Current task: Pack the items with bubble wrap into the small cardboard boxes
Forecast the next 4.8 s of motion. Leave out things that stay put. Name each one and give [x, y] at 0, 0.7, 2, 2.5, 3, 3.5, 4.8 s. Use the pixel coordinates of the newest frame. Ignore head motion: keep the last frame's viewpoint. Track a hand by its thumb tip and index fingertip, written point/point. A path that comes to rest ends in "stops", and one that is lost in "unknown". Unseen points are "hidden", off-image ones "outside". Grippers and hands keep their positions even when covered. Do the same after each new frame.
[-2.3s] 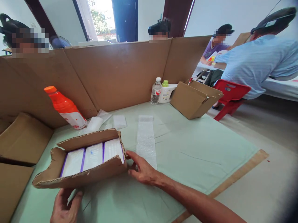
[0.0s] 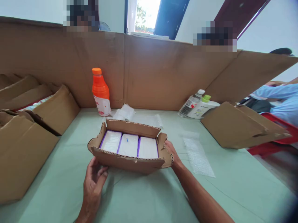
small cardboard box with purple-edged tissue packs: [129, 147] [133, 146] [137, 152] stops
short bubble wrap sheet: [198, 155] [196, 153] [141, 196] [143, 194] [153, 201] [151, 200] [137, 140]
left hand: [106, 168]/[97, 157] [109, 170]/[103, 154] [128, 212]/[136, 205] [117, 219]/[123, 209] [122, 216]/[122, 193] [127, 210]/[129, 199] [117, 146]/[112, 148]

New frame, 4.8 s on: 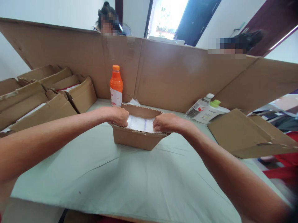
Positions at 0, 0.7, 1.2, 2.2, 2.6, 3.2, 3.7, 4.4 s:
small cardboard box with purple-edged tissue packs: [138, 129] [138, 129] [138, 129] [138, 129] [132, 133] [88, 128] [89, 117] [91, 95]
short bubble wrap sheet: [140, 124] [140, 123] [140, 122] [140, 122] [131, 128] [90, 126] [90, 115] [91, 90]
left hand: [124, 125]/[120, 126] [130, 123]/[131, 126] [128, 120]/[132, 121] [116, 134]/[113, 123] [110, 151]/[106, 139] [93, 167]/[82, 154] [99, 153]/[89, 140] [100, 119]/[93, 111]
right hand: [160, 129]/[162, 132] [150, 128]/[150, 133] [152, 125]/[149, 127] [162, 144]/[164, 135] [148, 141]/[150, 136] [107, 145]/[111, 129] [97, 146]/[106, 126] [100, 116]/[101, 111]

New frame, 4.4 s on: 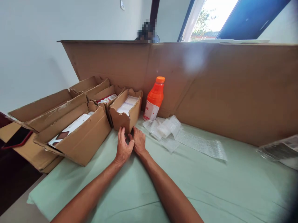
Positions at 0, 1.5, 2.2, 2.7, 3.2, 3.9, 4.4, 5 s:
small cardboard box with a white carton: hidden hidden hidden hidden hidden outside outside [170, 168]
left hand: [131, 139]/[125, 127] [129, 138]/[125, 129] [154, 171]/[154, 161] outside outside outside outside [153, 183]/[144, 167]
right hand: [130, 134]/[132, 127] [148, 146]/[149, 138] outside outside outside unknown

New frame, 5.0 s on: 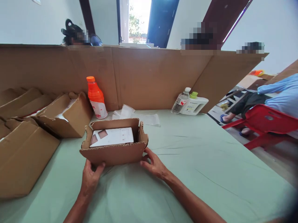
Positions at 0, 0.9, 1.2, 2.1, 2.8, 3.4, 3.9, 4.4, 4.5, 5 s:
long bubble wrap strip: [149, 120] [160, 126] [156, 159] [147, 172] [147, 171] [147, 178] [146, 183] [145, 179] [146, 183] [146, 186]
left hand: [103, 160]/[97, 154] [103, 160]/[98, 157] [97, 166]/[92, 155] [133, 199]/[135, 180] [133, 199]/[137, 178] [135, 197]/[137, 180] [132, 210]/[137, 190] [136, 194]/[137, 180] [136, 204]/[138, 185] [135, 190]/[136, 177]
right hand: [141, 161]/[138, 145] [169, 132]/[165, 132] [167, 187]/[159, 185] [154, 202]/[150, 187] [152, 205]/[144, 199] [156, 216]/[150, 207] [152, 209]/[146, 200] [153, 208]/[148, 198] [153, 207]/[148, 198] [151, 210]/[148, 196]

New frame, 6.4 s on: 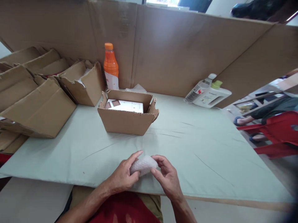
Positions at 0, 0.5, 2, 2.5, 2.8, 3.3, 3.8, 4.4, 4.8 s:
small cardboard box with a white carton: [128, 113] [128, 113] [128, 113] [128, 113] [128, 113] [130, 114] [125, 122] [71, 114] [74, 112]
long bubble wrap strip: [143, 165] [141, 165] [148, 105] [146, 107] [145, 107] [146, 107] [135, 111] [71, 91] [69, 88]
left hand: [137, 173]/[142, 152] [133, 173]/[141, 152] [125, 143]/[131, 138] [125, 143]/[131, 139] [125, 143]/[131, 139] [108, 125]/[103, 117] [102, 138]/[99, 130] [73, 142]/[58, 133] [76, 140]/[61, 132]
right hand: [152, 167]/[151, 158] [148, 165]/[148, 165] [154, 104]/[154, 103] [151, 104]/[152, 104] [150, 104]/[151, 106] [148, 129]/[151, 120] [141, 131]/[142, 130] [93, 114]/[93, 103] [93, 122]/[91, 110]

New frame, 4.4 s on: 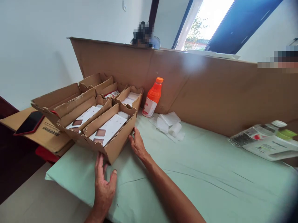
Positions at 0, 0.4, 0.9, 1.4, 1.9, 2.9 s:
small cardboard box with a white carton: [111, 132] [111, 129] [108, 126] stops
left hand: [113, 167]/[101, 153] [113, 163]/[102, 151] [114, 163]/[103, 150] [110, 168]/[101, 154] [121, 182]/[123, 172] [182, 192]/[180, 177]
right hand: [130, 137]/[131, 126] [126, 144]/[127, 132] [123, 148]/[124, 135] [118, 199]/[121, 178] [143, 207]/[144, 187] [280, 203]/[294, 210]

